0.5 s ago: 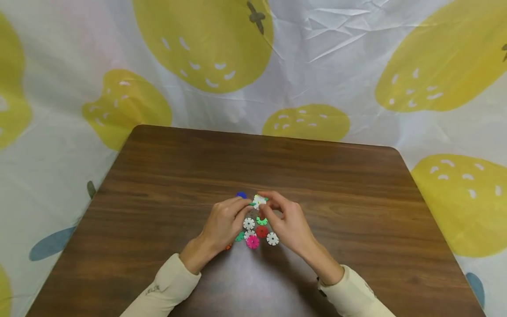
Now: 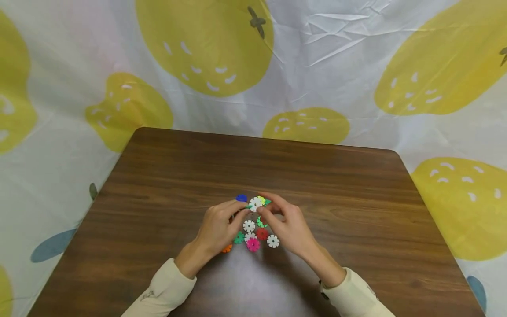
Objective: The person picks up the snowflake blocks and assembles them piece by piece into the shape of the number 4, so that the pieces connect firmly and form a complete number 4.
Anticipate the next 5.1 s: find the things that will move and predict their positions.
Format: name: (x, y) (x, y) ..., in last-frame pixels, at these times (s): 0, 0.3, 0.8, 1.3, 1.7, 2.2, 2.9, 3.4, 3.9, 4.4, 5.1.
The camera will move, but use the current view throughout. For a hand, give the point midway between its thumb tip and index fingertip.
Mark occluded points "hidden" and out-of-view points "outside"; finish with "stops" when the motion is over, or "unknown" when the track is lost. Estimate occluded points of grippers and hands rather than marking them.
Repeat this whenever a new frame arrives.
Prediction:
white snowflake block: (273, 241) (273, 241) (273, 241) (273, 241) (273, 241) (273, 241) (279, 233) (281, 219) (279, 208) (280, 203) (275, 201)
right hand: (262, 199) (265, 202) (270, 215) (275, 224) (278, 229) (277, 234) (284, 230) (286, 216) (285, 207) (286, 201) (281, 200)

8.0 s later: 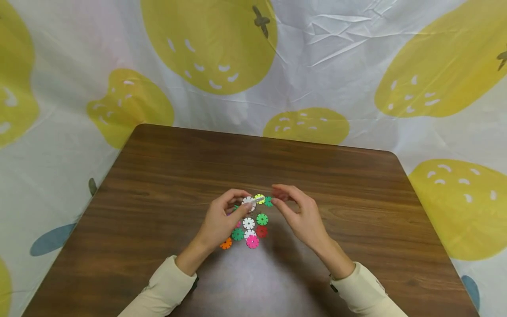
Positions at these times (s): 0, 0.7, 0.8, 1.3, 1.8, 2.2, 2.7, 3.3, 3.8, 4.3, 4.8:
bright green snowflake block: (262, 219) (262, 219) (262, 219) (262, 219) (262, 219) (262, 219) (262, 219) (264, 217) (267, 214) (273, 207) (275, 204)
right hand: (274, 193) (276, 197) (276, 197) (271, 204) (269, 210) (265, 213) (264, 215) (269, 213) (272, 210) (277, 206) (280, 202)

